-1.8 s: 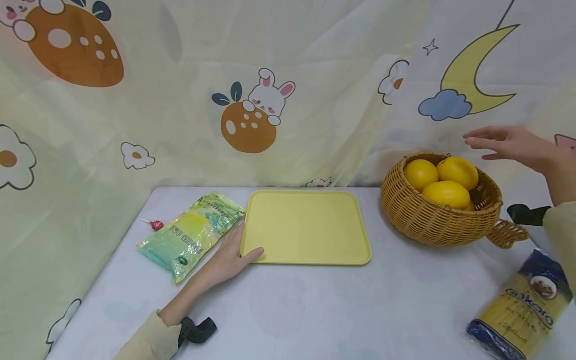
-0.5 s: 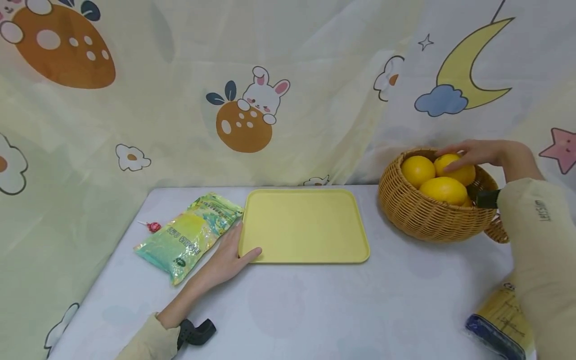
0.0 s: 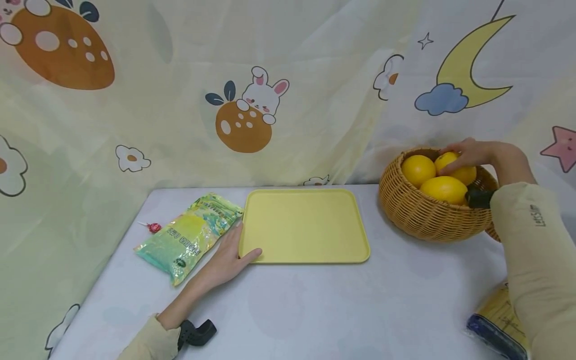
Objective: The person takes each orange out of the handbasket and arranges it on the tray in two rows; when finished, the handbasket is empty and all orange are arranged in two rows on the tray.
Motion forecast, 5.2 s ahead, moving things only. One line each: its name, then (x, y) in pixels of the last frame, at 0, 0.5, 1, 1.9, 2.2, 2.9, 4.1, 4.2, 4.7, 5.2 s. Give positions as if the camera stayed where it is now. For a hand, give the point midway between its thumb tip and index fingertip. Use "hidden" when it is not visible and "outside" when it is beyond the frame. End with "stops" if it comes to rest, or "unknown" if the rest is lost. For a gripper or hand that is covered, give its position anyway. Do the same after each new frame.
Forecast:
yellow-orange citrus fruit: (456, 168) (459, 168) (458, 169) (453, 134) (424, 115) (289, 179) (257, 197) (256, 197) (254, 195) (260, 193)
right hand: (446, 163) (450, 162) (453, 160) (458, 119) (428, 102) (287, 171) (251, 186) (251, 188) (250, 189) (265, 193)

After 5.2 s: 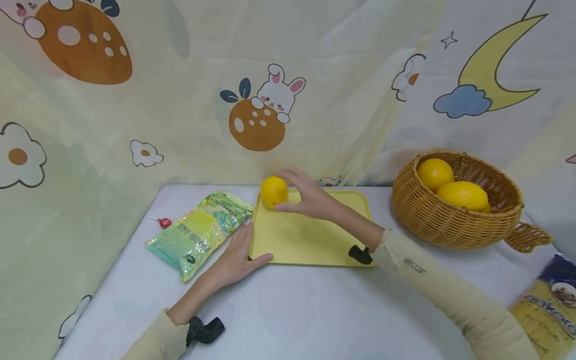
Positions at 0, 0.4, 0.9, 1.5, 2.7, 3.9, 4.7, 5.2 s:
yellow-orange citrus fruit: (436, 174) (436, 174) (436, 174) (436, 174) (436, 174) (437, 174) (447, 158) (414, 139)
right hand: (277, 192) (334, 202) (364, 201) (438, 135) (441, 163) (435, 168) (450, 145) (422, 127)

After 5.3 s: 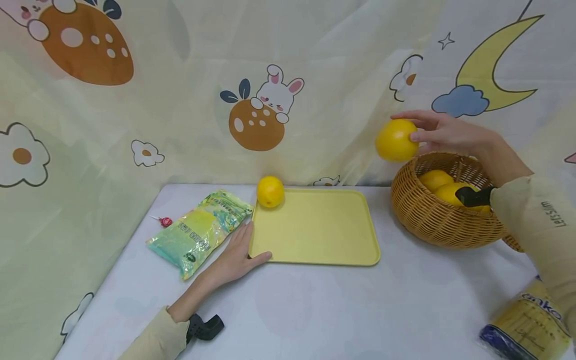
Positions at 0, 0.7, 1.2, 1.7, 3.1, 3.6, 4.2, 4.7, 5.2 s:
yellow-orange citrus fruit: (398, 140) (335, 156) (312, 176) (306, 184) (304, 193) stops
right hand: (404, 128) (338, 147) (313, 169) (304, 179) (311, 179) (354, 194) (382, 187) (442, 163) (449, 179)

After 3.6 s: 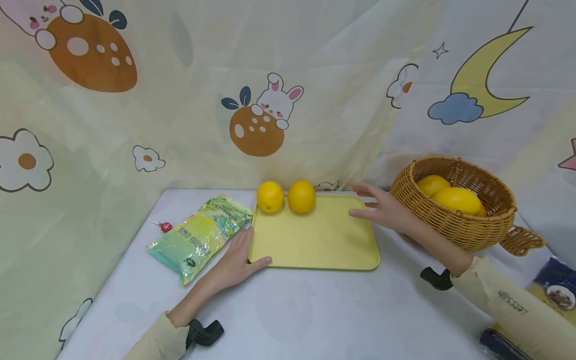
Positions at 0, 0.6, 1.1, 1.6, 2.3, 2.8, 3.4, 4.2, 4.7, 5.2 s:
yellow-orange citrus fruit: (456, 201) (456, 201) (456, 201) (456, 201) (459, 202) (454, 193) (452, 156) (374, 176) (344, 187) (330, 197)
right hand: (353, 198) (380, 191) (439, 168) (446, 183) (439, 199) (440, 183) (446, 139) (375, 158) (345, 173) (329, 189)

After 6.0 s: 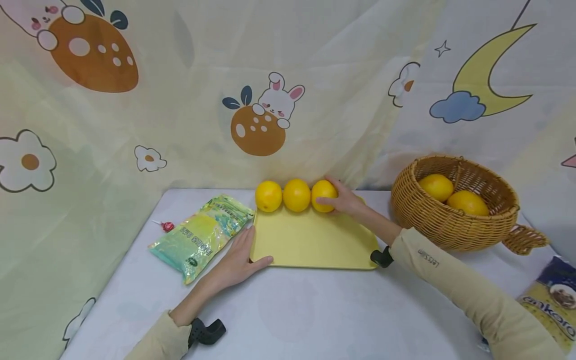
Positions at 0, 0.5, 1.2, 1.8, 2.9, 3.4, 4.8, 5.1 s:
right hand: (323, 188) (341, 193) (382, 215) (415, 151) (435, 166) (430, 179) (427, 186) (427, 189)

